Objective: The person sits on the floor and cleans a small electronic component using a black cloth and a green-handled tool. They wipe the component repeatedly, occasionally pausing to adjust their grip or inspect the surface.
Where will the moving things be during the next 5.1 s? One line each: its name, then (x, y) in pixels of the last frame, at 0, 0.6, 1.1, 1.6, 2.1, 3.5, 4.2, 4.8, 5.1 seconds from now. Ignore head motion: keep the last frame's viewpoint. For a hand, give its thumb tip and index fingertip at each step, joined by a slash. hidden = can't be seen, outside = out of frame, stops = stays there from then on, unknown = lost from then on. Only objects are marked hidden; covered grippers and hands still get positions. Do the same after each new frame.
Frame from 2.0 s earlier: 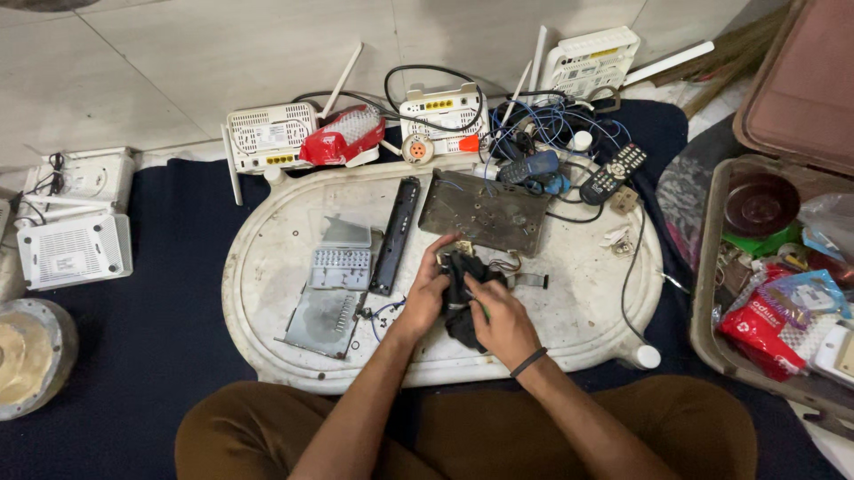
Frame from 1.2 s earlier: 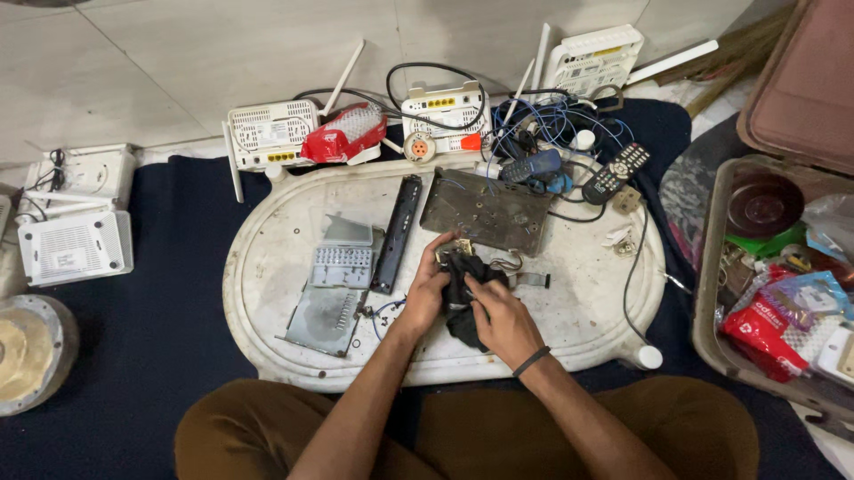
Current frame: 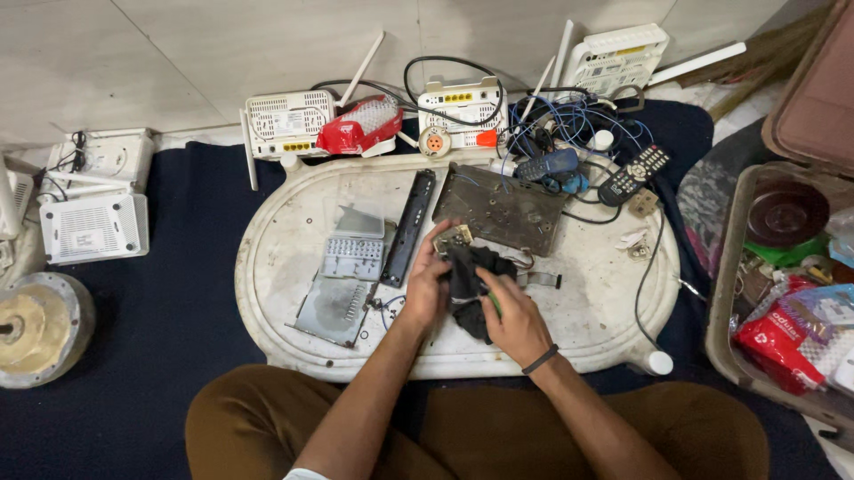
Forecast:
small green circuit board: (454, 245) (440, 251) (434, 247) (445, 241) (444, 240) (456, 245) stops
left hand: (449, 267)/(450, 221) (420, 242)/(430, 212) (416, 240)/(428, 211) (431, 240)/(443, 214) (425, 240)/(436, 214) (444, 251)/(464, 237) (440, 250)/(459, 234) (439, 251)/(465, 226) (438, 253)/(464, 227)
right hand: (485, 297)/(480, 269) (510, 284)/(507, 257) (479, 305)/(467, 274) (482, 302)/(470, 273) (482, 306)/(471, 275) (475, 304)/(462, 276) (482, 296)/(471, 268) (477, 306)/(462, 278) (477, 307)/(462, 279)

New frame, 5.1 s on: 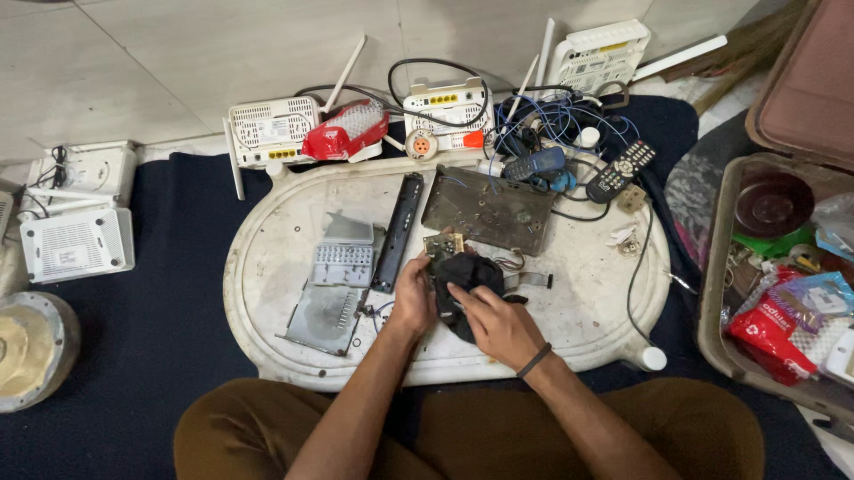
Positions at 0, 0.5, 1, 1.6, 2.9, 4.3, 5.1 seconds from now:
small green circuit board: (443, 249) (425, 248) (410, 244) (426, 245) (429, 247) (431, 245) (423, 242)
black cloth: (464, 289) (465, 290) (472, 277) (471, 272) (475, 272) (472, 271) (467, 272)
left hand: (428, 258)/(453, 230) (407, 249)/(429, 219) (390, 245)/(405, 215) (409, 247)/(420, 211) (414, 248)/(428, 214) (413, 249)/(425, 214) (411, 249)/(412, 212)
right hand: (469, 310)/(452, 283) (491, 291)/(474, 282) (499, 276)/(499, 267) (473, 299)/(467, 270) (468, 303)/(459, 276) (467, 308)/(456, 278) (466, 314)/(452, 282)

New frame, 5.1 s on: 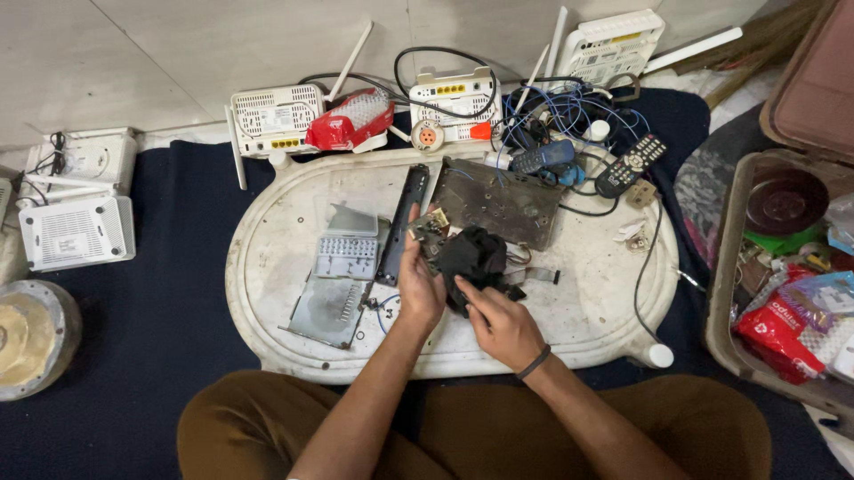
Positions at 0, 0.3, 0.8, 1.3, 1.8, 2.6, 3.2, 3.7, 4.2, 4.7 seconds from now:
small green circuit board: (430, 233) (429, 235) (428, 239) (434, 235) (448, 242) (439, 241) (436, 243) (451, 245) (467, 248) (473, 248)
black cloth: (474, 265) (473, 264) (474, 267) (474, 268) (481, 272) (471, 268) (472, 270) (481, 289) (485, 288) (479, 298)
green-handled screwdriver: hidden (480, 315) (495, 307) (484, 316) (495, 302) (503, 279) hidden hidden hidden hidden
left hand: (418, 240)/(419, 203) (417, 243)/(417, 207) (412, 243)/(418, 209) (418, 240)/(428, 206) (433, 241)/(448, 207) (455, 249)/(456, 230) (458, 252)/(457, 230) (467, 255)/(483, 251) (455, 242)/(484, 236) (455, 245)/(481, 235)
right hand: (472, 307)/(459, 274) (467, 308)/(454, 276) (475, 301)/(466, 273) (471, 307)/(457, 277) (484, 291)/(473, 259) (488, 278)/(500, 242) (509, 280)/(513, 247) (482, 283)/(487, 254) (493, 279)/(494, 260) (486, 291)/(478, 267)

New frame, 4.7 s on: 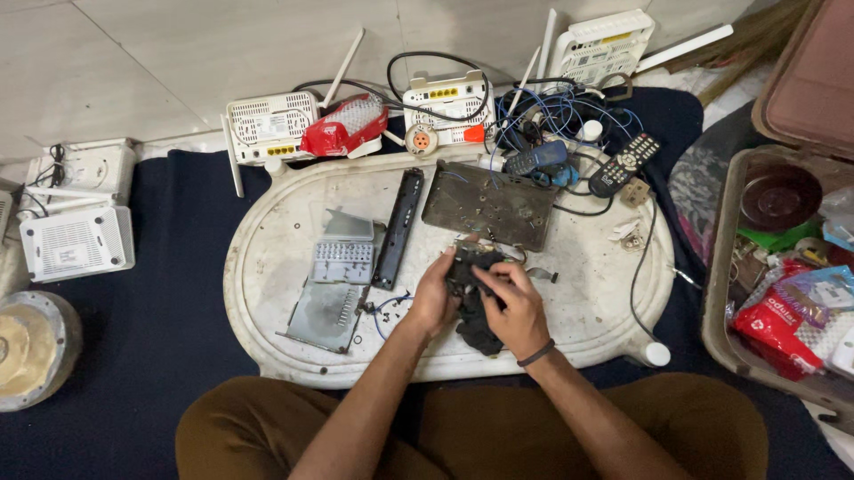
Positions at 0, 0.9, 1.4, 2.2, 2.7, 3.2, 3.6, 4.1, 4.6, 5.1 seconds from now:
small green circuit board: (470, 252) (472, 262) (460, 267) (463, 261) (457, 261) (451, 262) (458, 267) (443, 257) (438, 252) (448, 258)
left hand: (451, 249)/(478, 239) (450, 251)/(478, 240) (440, 249)/(470, 236) (441, 249)/(469, 237) (434, 247)/(463, 234) (432, 246)/(455, 230) (453, 252)/(467, 245) (446, 252)/(444, 236) (441, 246)/(427, 236) (438, 252)/(429, 238)
right hand: (483, 294)/(474, 271) (481, 310)/(463, 287) (484, 294)/(480, 273) (478, 307)/(452, 288) (478, 309)/(460, 293) (508, 272)/(500, 256) (516, 265)/(516, 251) (508, 266)/(517, 252) (460, 304)/(486, 256) (490, 279)/(491, 259)

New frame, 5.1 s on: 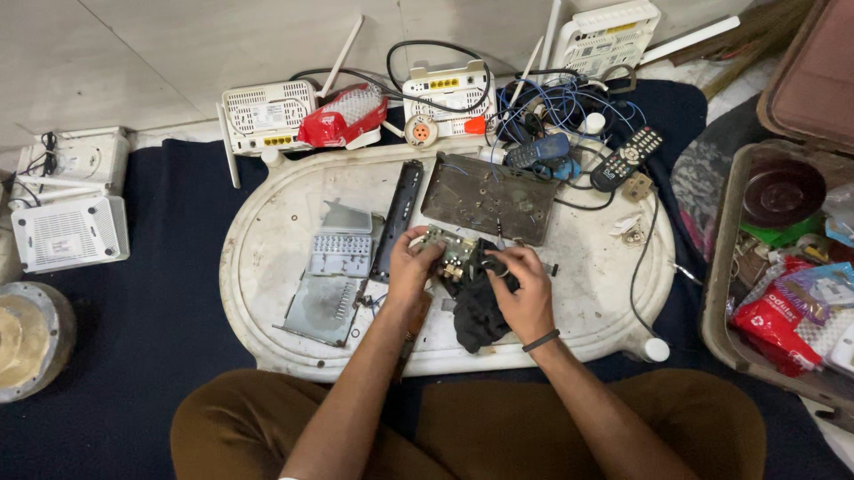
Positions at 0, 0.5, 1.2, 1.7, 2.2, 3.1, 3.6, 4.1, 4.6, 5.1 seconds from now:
black cloth: (480, 303) (472, 312) (479, 300) (475, 298) (473, 295) (485, 286) (471, 294) (480, 284) (474, 292) (476, 291)
left hand: (438, 244)/(429, 230) (449, 248)/(450, 240) (449, 249)/(448, 243) (452, 250)/(452, 244) (460, 254)/(456, 252) (447, 247)/(446, 244) (441, 239)/(443, 239) (436, 237)/(436, 233) (453, 249)/(462, 231) (446, 245)/(455, 231)
right hand: (490, 272)/(492, 252) (475, 282)/(482, 244) (502, 271)/(504, 260) (492, 279)/(487, 255) (492, 283)/(483, 253) (512, 268)/(510, 251) (493, 286)/(477, 256) (503, 267)/(497, 249) (489, 274)/(484, 251) (495, 274)/(489, 251)

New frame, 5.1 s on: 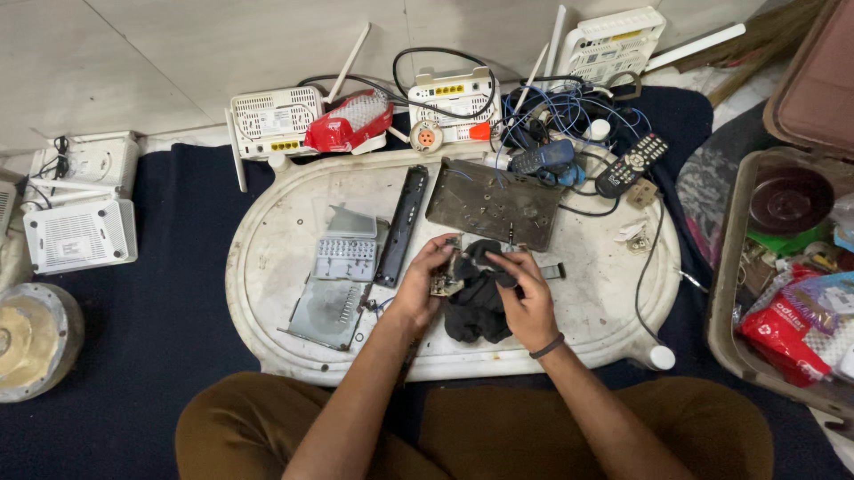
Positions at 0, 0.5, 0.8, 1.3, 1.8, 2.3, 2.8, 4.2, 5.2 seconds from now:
small green circuit board: (447, 268) (442, 258) (447, 252) (452, 247) (445, 249) (456, 265) (467, 259) (468, 261) (461, 260)
black cloth: (478, 296) (482, 289) (487, 287) (469, 315) (471, 316) (491, 311) (479, 323) stops
left hand: (448, 251)/(457, 237) (440, 247)/(436, 228) (428, 248)/(431, 225) (434, 246)/(436, 221) (422, 244)/(427, 220) (437, 247)/(442, 230) (451, 249)/(462, 233) (454, 264)/(470, 237) (436, 243)/(450, 225)
right hand: (497, 279)/(490, 257) (512, 277)/(501, 257) (517, 275)/(509, 253) (478, 302)/(468, 279) (481, 299)/(477, 290) (488, 276)/(492, 269) (483, 304)/(464, 271) (492, 296)/(465, 279) (483, 308)/(470, 282)

